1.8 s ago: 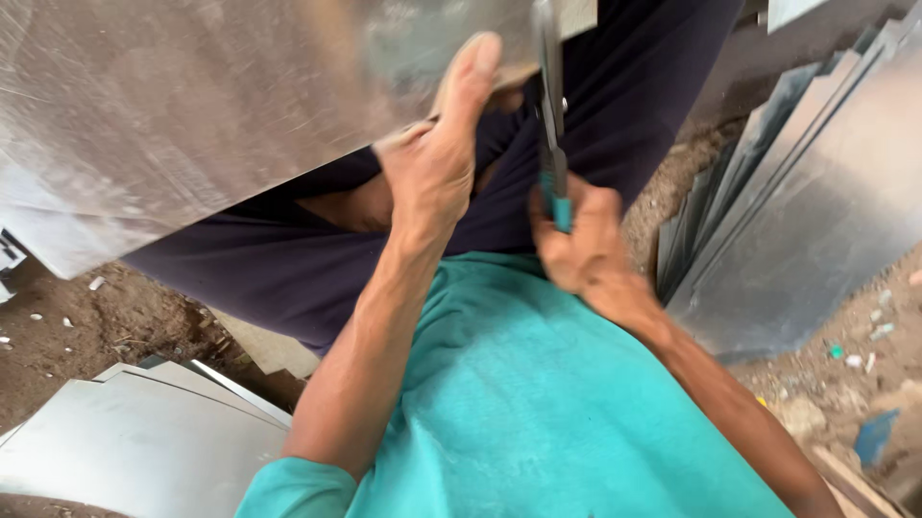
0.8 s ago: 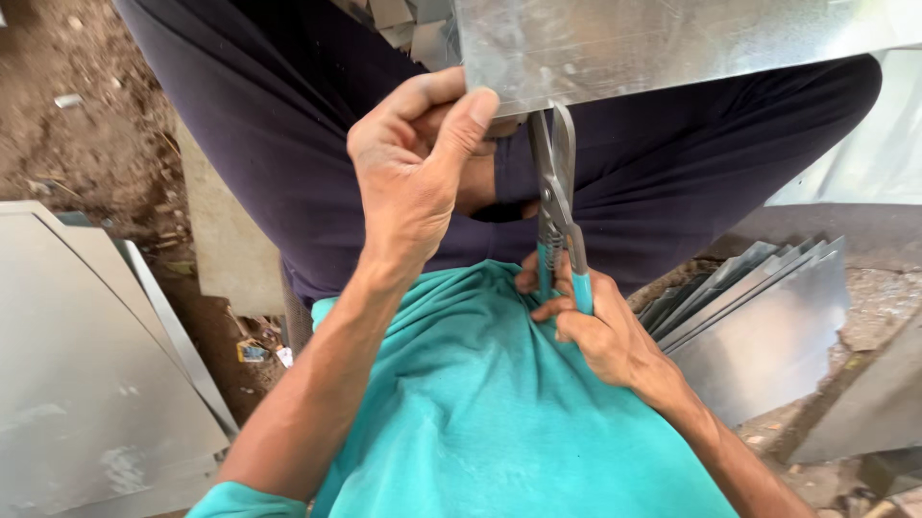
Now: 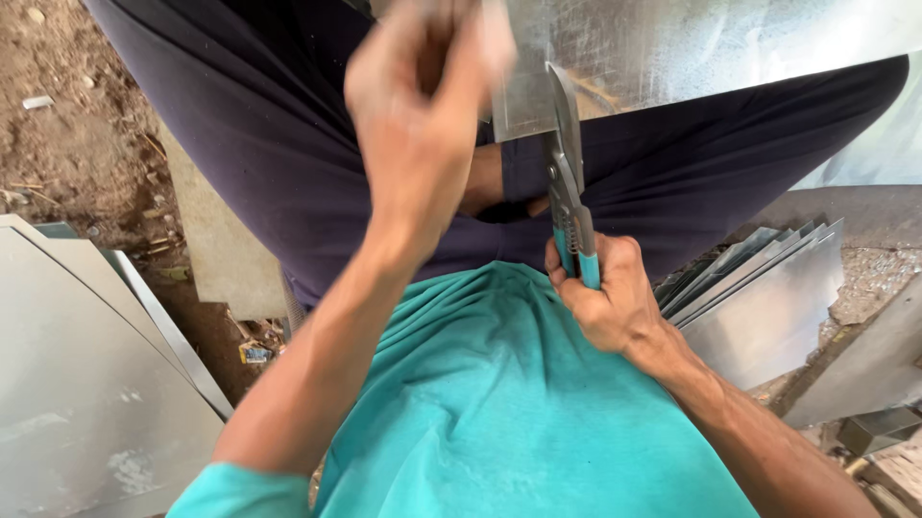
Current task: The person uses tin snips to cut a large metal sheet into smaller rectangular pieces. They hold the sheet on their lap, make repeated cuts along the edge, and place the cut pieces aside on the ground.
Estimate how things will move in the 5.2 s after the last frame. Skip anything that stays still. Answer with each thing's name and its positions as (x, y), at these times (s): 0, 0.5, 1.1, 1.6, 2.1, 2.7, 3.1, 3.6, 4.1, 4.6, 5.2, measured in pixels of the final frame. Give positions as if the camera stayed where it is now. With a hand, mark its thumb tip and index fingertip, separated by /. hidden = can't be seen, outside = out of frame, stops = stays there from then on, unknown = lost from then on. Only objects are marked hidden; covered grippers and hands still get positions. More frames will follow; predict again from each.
tin snips with teal handles: (566, 180) (676, 212) (676, 185) (666, 193) (684, 198) (525, 197) (530, 203) (536, 196) (591, 201) (573, 163) (587, 168)
scratched shiny metal sheet: (691, 43) outside outside outside outside outside outside outside stops
left hand: (488, 50)/(482, 71) (606, 72)/(606, 106) (677, 112)/(673, 91) (696, 71)/(662, 52) (710, 170)/(688, 126) outside outside outside (483, 82)/(462, 13) (484, 100)/(494, 85) (491, 103)/(494, 91)
right hand: (569, 276)/(556, 271) (646, 313)/(615, 259) (640, 284)/(622, 241) (681, 268)/(686, 254) (637, 289)/(624, 268) (539, 286)/(520, 274) (545, 286)/(525, 275) (552, 276)/(531, 267) (603, 301)/(580, 279) (592, 301)/(552, 230) (613, 273)/(589, 264)

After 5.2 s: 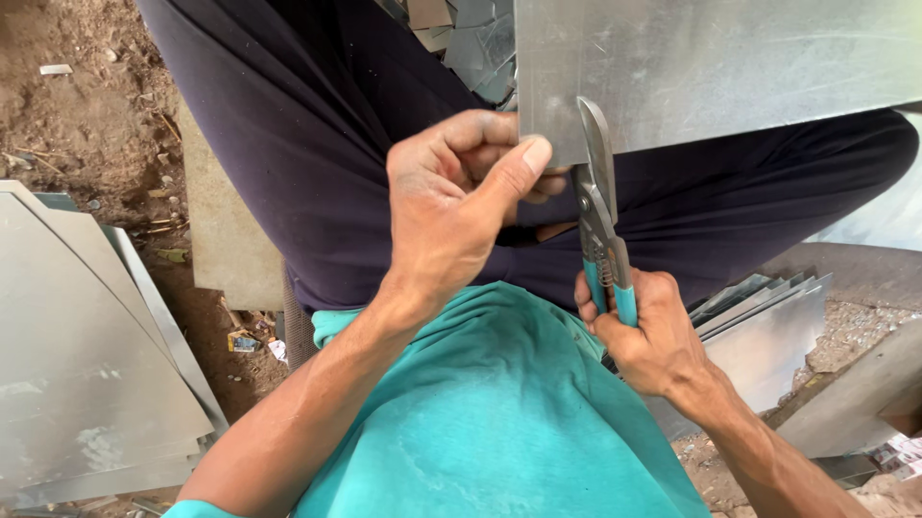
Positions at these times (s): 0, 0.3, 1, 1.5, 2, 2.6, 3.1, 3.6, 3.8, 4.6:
tin snips with teal handles: (599, 216) (611, 218) (643, 222) (657, 215) (644, 216) (541, 221) (535, 191) (581, 250) (653, 261) (650, 230)
dull grey metal sheet: (713, 65) (740, 68) (414, 25) (409, 29) (386, 23) (674, 62) (653, 72) (616, 92) (468, 11) (447, 32)
left hand: (533, 151)/(535, 139) outside/(545, 58) (662, 148)/(657, 126) (690, 125)/(678, 103) (608, 172)/(614, 154) (459, 134)/(470, 124) (465, 140)/(473, 128) (531, 43)/(510, 120) (673, 154)/(661, 158) (704, 175)/(689, 154)
right hand: (611, 321)/(588, 309) (613, 324)/(596, 317) (594, 330)/(584, 259) (624, 296)/(619, 282) (614, 318)/(606, 312) (547, 349)/(512, 288) (541, 322)/(517, 288) (593, 358)/(557, 308) (596, 361)/(580, 294) (615, 308)/(606, 303)

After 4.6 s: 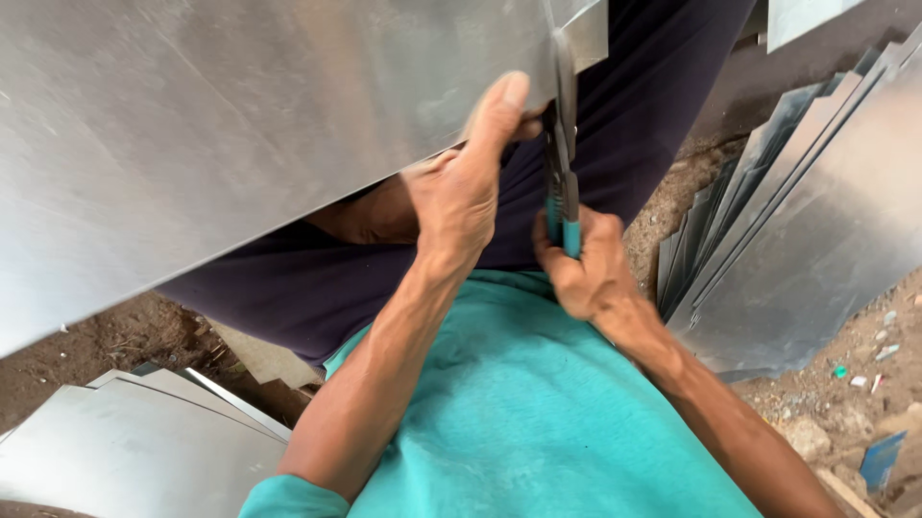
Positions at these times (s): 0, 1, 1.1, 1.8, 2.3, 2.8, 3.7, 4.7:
tin snips with teal handles: (562, 151) (535, 180) (509, 195) (451, 183) (472, 175) (553, 143) (605, 151) (384, 213)
dull grey metal sheet: (238, 115) (281, 85) (361, 26) (406, 31) (449, 23) (234, 118) (213, 113) (372, 63)
left hand: (506, 98)/(499, 78) (46, 289)/(79, 257) (175, 225)/(202, 197) (278, 205)/(300, 186) (239, 94)/(294, 155) (488, 67)/(485, 45) (521, 68)/(525, 59) (242, 220)/(251, 202)
right hand: (566, 247)/(557, 246) (559, 278)/(540, 272) (542, 291)/(518, 274) (521, 306)/(484, 264) (548, 275)/(518, 259) (548, 273)/(525, 212) (590, 250)/(585, 243) (455, 339)/(410, 273)

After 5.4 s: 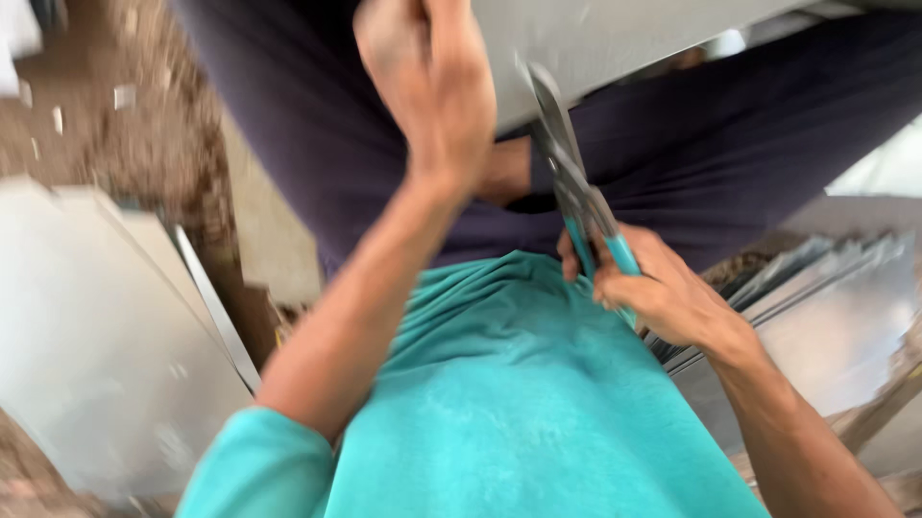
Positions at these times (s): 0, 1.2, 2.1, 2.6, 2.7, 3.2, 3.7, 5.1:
tin snips with teal handles: (572, 180) (674, 213) (670, 186) (668, 171) (674, 132) (650, 174) (566, 130) (651, 126)
dull grey metal sheet: (619, 32) outside outside (907, 399) (781, 305) stops
left hand: outside/(451, 45) (763, 96)/(743, 89) (734, 246)/(726, 216) (834, 428)/(814, 400) (884, 276)/(919, 244) outside (460, 21)/outside outside
right hand: (605, 291)/(574, 262) (679, 278)/(682, 263) (627, 256)/(621, 245) (654, 267)/(645, 257) (650, 262)/(646, 259) (639, 253)/(625, 239) (590, 258)/(545, 199) (617, 233)/(590, 176)

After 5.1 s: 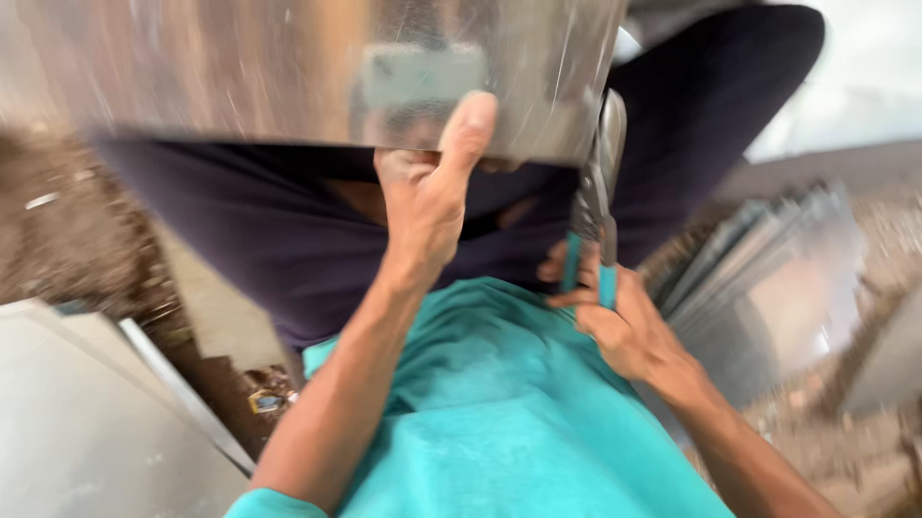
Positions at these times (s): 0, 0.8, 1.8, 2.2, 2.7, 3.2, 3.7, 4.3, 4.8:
tin snips with teal handles: (596, 201) (620, 184) (580, 192) (537, 206) (491, 172) (512, 183) (645, 188) (648, 177) (654, 225)
scratched shiny metal sheet: (331, 72) (381, 70) (317, 75) (552, 39) (469, 65) (537, 57) (406, 47) (436, 48) (374, 60)
left hand: (469, 112)/(480, 124) (598, 107)/(587, 82) (307, 128)/(328, 106) (384, 144)/(390, 123) (382, 148)/(385, 132) (349, 39)/(377, 75) (639, 101)/(633, 79) (651, 102)/(644, 79) (658, 121)/(642, 107)
right hand: (587, 314)/(552, 256) (591, 301)/(568, 236) (601, 280)/(594, 272) (565, 326)/(528, 277) (527, 293)/(492, 252) (557, 292)/(529, 274) (608, 303)/(586, 236) (601, 271)/(589, 261) (618, 284)/(610, 276)

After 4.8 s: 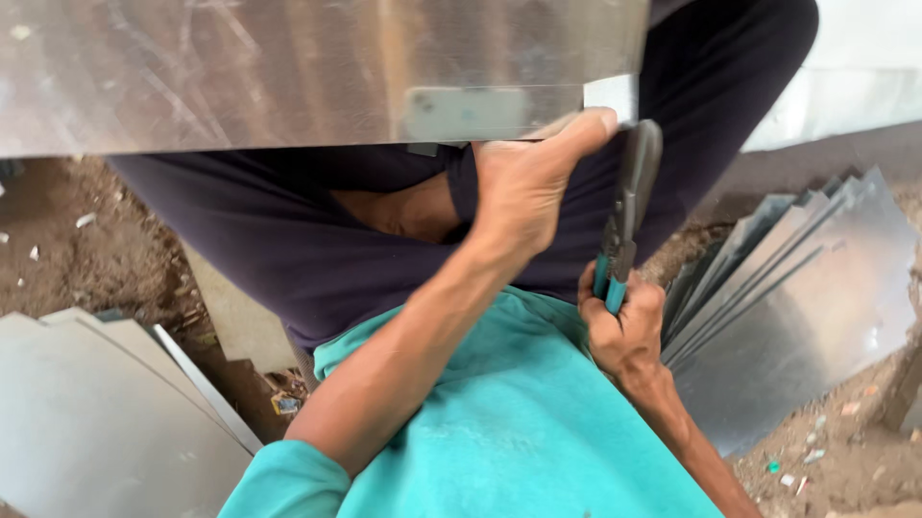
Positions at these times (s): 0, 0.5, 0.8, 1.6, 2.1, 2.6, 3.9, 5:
tin snips with teal handles: (624, 219) (557, 215) (489, 206) (475, 180) (610, 195) (621, 181) (551, 217) (502, 171)
scratched shiny metal sheet: (317, 72) (348, 72) (485, 22) (474, 53) (344, 68) (382, 67) (478, 68) hidden
left hand: (609, 115)/(595, 102) (83, 150)/(136, 114) (344, 146)/(359, 134) (331, 92)/(344, 119) (505, 120)/(507, 146) (596, 107)/(597, 88) (233, 133)/(243, 105) unknown
right hand: (591, 280)/(583, 272) (562, 297)/(554, 295) (524, 320)/(496, 277) (503, 281)/(496, 282) (584, 314)/(560, 257) (589, 295)/(570, 238) (564, 299)/(550, 288) (536, 274)/(513, 256)

